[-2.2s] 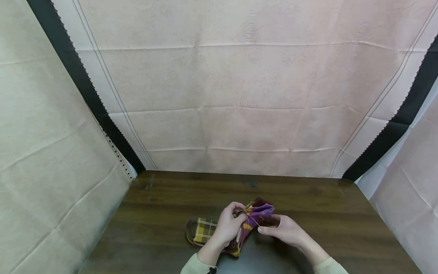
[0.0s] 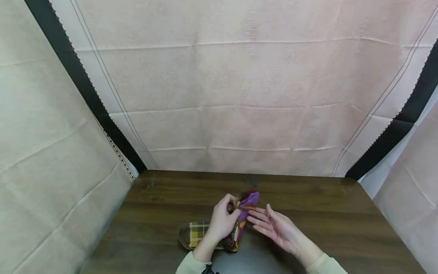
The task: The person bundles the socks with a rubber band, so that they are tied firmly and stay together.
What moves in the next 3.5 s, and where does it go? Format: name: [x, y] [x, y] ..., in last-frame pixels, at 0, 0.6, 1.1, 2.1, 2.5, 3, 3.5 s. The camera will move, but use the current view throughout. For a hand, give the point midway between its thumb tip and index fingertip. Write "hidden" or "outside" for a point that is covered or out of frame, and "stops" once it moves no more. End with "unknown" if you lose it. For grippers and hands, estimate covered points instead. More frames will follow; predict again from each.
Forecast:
left hand: [238, 207] [257, 236] [254, 235] [251, 239] [250, 237] [248, 236] unknown
right hand: [260, 207] [264, 219] [260, 225] [259, 234] stops

